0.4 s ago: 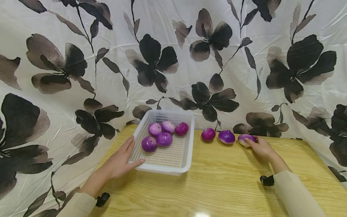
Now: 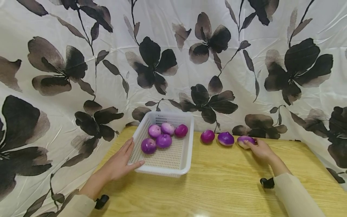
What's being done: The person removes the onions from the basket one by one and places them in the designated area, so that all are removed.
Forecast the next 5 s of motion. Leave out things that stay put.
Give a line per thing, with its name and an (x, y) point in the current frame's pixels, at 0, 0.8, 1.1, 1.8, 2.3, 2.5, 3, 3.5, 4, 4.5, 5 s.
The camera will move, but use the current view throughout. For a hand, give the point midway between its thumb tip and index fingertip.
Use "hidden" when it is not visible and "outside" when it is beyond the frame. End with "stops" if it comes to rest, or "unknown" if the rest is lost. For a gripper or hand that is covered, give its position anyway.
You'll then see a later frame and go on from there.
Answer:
right hand: (243, 139) (245, 140) (238, 141) (220, 144) (206, 143) (200, 142) (185, 139) (173, 133) (166, 126) (163, 124) (161, 132)

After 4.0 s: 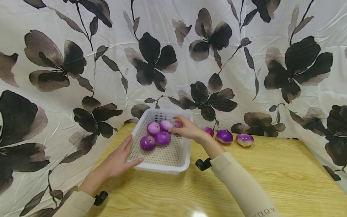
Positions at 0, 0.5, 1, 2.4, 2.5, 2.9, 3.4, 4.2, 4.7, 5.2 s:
round violet onion: (163, 138) (163, 138) (163, 138) (162, 139) (162, 139) (162, 139) (163, 131) (173, 131) (176, 133) (185, 133)
right hand: (166, 123) (163, 121) (160, 130) (158, 139) (158, 138) (158, 139) (160, 131) (168, 131) (170, 132) (180, 132)

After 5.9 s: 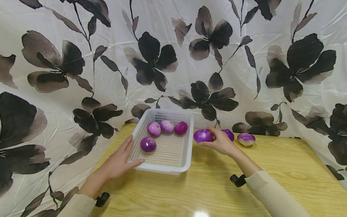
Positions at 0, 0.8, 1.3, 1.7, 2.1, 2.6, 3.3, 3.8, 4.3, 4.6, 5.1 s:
round violet onion: (203, 137) (207, 147) (207, 147) (207, 149) stops
right hand: (197, 136) (201, 145) (201, 146) (201, 147) (202, 147) (208, 147) (205, 143) (196, 141) (188, 138) (183, 137) (174, 133)

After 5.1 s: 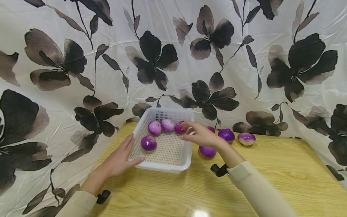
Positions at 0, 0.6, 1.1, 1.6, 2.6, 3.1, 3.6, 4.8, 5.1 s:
glossy dark purple onion: (149, 143) (149, 143) (149, 143) (149, 143) (147, 144) (147, 145) (148, 145) (167, 134) (176, 133)
right hand: (174, 132) (166, 122) (162, 119) (153, 128) (144, 143) (144, 144) (145, 146) (162, 135) (169, 134)

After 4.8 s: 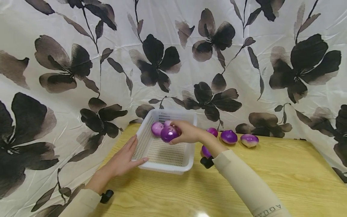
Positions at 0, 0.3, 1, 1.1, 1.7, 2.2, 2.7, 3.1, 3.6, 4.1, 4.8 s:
glossy dark purple onion: (170, 134) (178, 134) (195, 134) (198, 135) (212, 138) (225, 140) (230, 148) (231, 151) stops
right hand: (164, 135) (172, 134) (189, 134) (191, 134) (205, 136) (217, 140) (223, 147) (224, 150) (226, 152) (226, 151) (232, 152)

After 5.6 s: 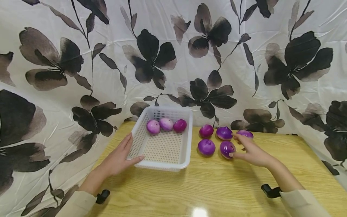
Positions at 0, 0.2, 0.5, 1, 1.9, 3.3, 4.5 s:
small magenta onion: (180, 125) (180, 125) (180, 125) (180, 125) (180, 125) (179, 126) (173, 123)
right hand: (225, 143) (220, 142) (212, 138) (197, 132) (181, 126) (173, 127) (168, 124)

